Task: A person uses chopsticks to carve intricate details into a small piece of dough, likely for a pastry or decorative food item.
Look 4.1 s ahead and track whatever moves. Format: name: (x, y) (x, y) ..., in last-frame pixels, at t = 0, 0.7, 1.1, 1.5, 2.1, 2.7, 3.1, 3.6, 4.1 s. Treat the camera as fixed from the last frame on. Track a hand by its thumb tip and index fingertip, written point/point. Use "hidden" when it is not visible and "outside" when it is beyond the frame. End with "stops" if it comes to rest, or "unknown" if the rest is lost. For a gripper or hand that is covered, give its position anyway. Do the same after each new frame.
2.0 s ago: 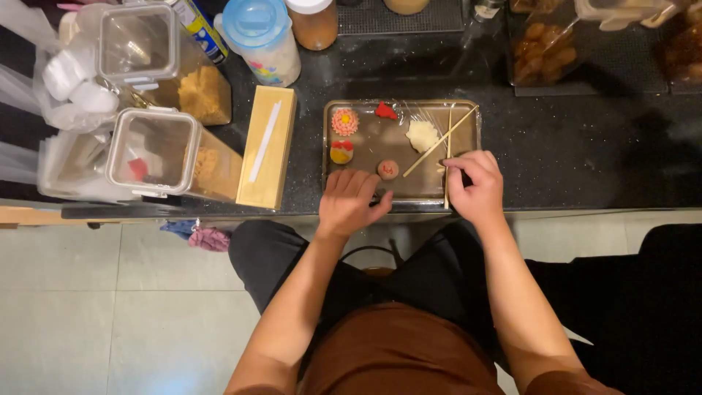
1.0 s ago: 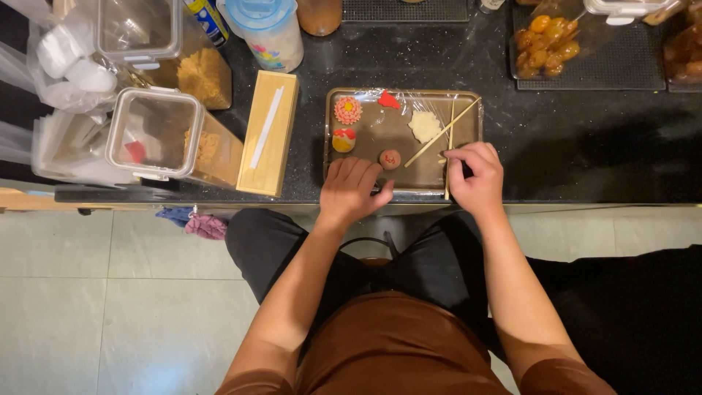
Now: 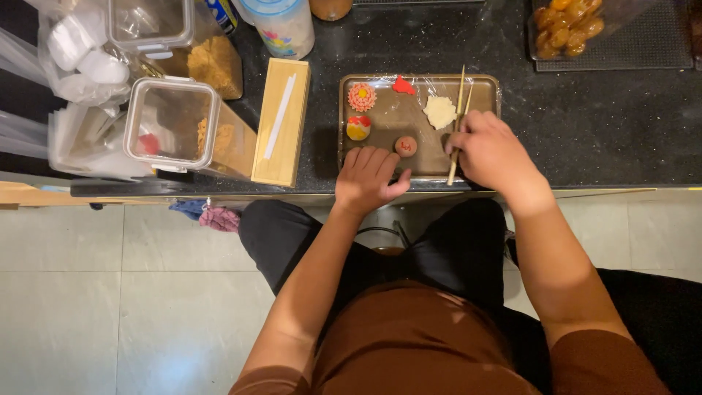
pair of wooden chopsticks: (460, 124) (500, 115) (520, 117) (505, 133) (521, 140) (541, 162) (547, 167) (554, 172) (557, 181)
pink dough ball with red markings: (406, 146) (406, 146) (406, 146) (406, 146) (406, 146) (406, 146) (405, 145) (415, 147) (433, 157)
left hand: (406, 166)/(394, 163) (405, 167)/(394, 163) (405, 167)/(394, 162) (406, 168)/(394, 161) (404, 166)/(394, 158) (406, 162)/(394, 149) (408, 156)/(405, 124) (431, 155)/(421, 131) (450, 170)/(446, 137)
right hand: (465, 151)/(450, 153) (496, 127)/(483, 124) (518, 108)/(535, 102) (496, 134)/(495, 132) (492, 142)/(489, 151) (507, 147)/(502, 154) (525, 151)/(518, 154) (534, 153)/(519, 153) (548, 161)/(523, 160)

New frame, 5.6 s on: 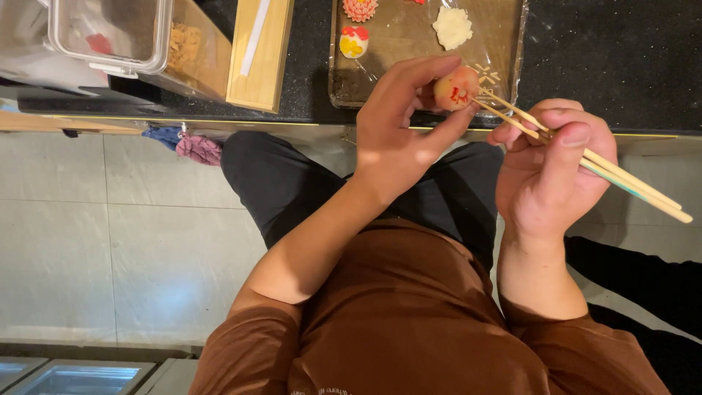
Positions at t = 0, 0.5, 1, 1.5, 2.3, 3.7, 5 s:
pair of wooden chopsticks: (581, 156) (579, 156) (582, 158) (591, 146) (548, 120) (523, 74) (574, 140)
pink dough ball with red markings: (456, 88) (455, 90) (455, 92) (437, 82) (532, 169) (412, 87) (441, 104)
left hand: (470, 107)/(456, 64) (469, 108)/(453, 65) (473, 110)/(451, 69) (459, 96)/(430, 62) (545, 187)/(545, 153) (425, 105)/(412, 69) (455, 122)/(436, 84)
right hand: (577, 129)/(547, 119) (572, 126)/(544, 120) (572, 130)/(544, 123) (580, 124)/(563, 138) (485, 121)/(479, 121) (480, 70)/(476, 84) (566, 117)/(539, 118)

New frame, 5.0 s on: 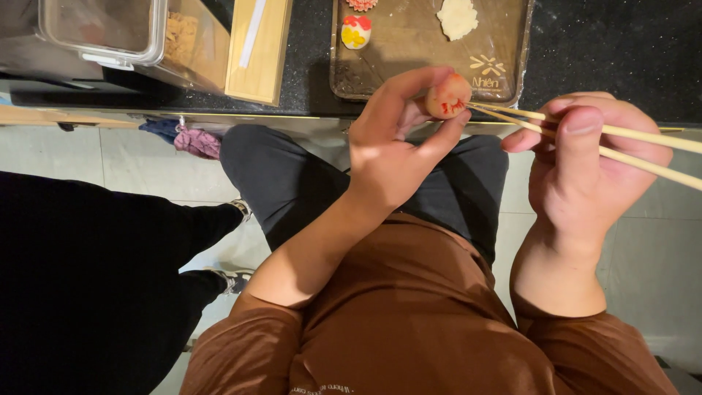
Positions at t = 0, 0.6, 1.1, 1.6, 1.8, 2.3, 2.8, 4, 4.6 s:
right hand: (577, 110)/(548, 111) (573, 108)/(545, 109) (567, 108)/(543, 110) (567, 106)/(543, 110) (569, 104)/(543, 107) (573, 99)/(541, 110) (572, 100)/(543, 117) (588, 96)/(550, 112) (570, 104)/(552, 118)

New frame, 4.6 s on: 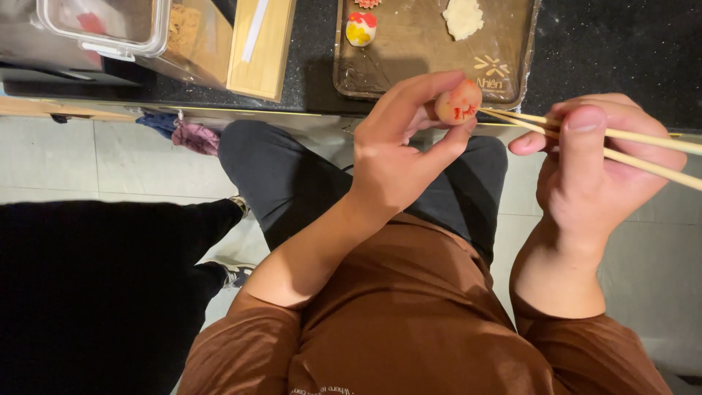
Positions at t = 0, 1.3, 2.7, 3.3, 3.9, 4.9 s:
pair of wooden chopsticks: (591, 138) (598, 137) (598, 152) (596, 157) (599, 149) (600, 161)
pink dough ball with red markings: (458, 102) (462, 107) (459, 118) (461, 121) (463, 122) (468, 122)
left hand: (466, 120)/(458, 83) (472, 130)/(462, 85) (485, 138)/(448, 101) (486, 142)/(448, 107) (483, 142)/(457, 104) (488, 142)/(464, 105)
right hand: (579, 106)/(559, 120) (622, 101)/(595, 120) (610, 119)/(576, 133) (596, 121)/(565, 137) (622, 114)/(589, 128) (623, 139)/(596, 139)

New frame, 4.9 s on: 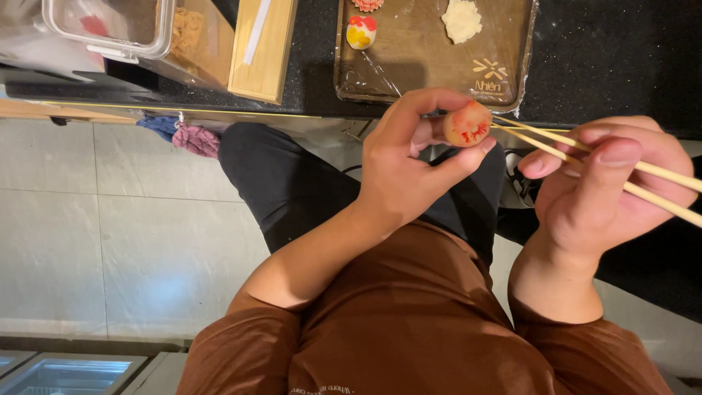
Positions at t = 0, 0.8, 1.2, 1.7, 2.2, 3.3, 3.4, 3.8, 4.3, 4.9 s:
left hand: (488, 144)/(463, 107) (485, 146)/(464, 106) (485, 145)/(466, 105) (470, 143)/(460, 72) (482, 147)/(472, 84) (481, 143)/(474, 91) (481, 143)/(474, 91) (480, 143)/(469, 94) (479, 142)/(462, 94) (476, 140)/(463, 95)
right hand: (620, 141)/(594, 140) (607, 148)/(581, 149) (609, 152)/(581, 149) (610, 129)/(583, 129) (610, 138)/(587, 144) (598, 141)/(577, 142) (596, 142)/(578, 144) (592, 145)/(572, 144) (614, 146)/(590, 143) (602, 141)/(571, 143)

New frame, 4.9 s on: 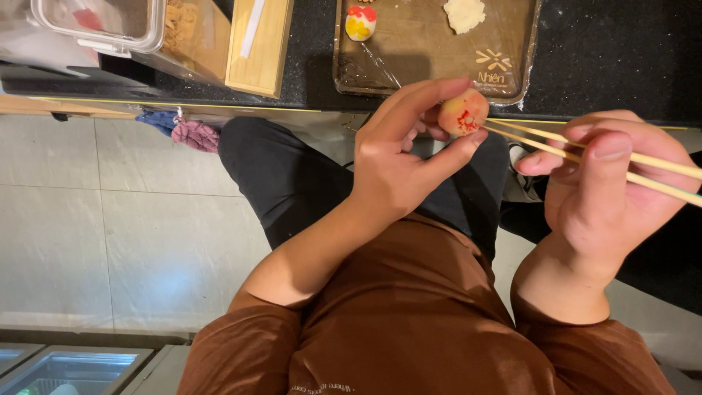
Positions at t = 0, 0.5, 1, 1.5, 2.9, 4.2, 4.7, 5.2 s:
pair of wooden chopsticks: (596, 155) (594, 155) (594, 155) (594, 155) (593, 167) stops
left hand: (478, 135)/(464, 88) (479, 136)/(467, 89) (480, 136)/(468, 89) (479, 136)/(465, 90) (482, 146)/(469, 101) stops
right hand: (610, 136)/(577, 138) (610, 135)/(578, 140) (601, 133)/(569, 136) (597, 135)/(566, 137) (594, 143)/(563, 146) (605, 144)/(570, 143) (605, 143)/(576, 145) (612, 150)/(576, 149)

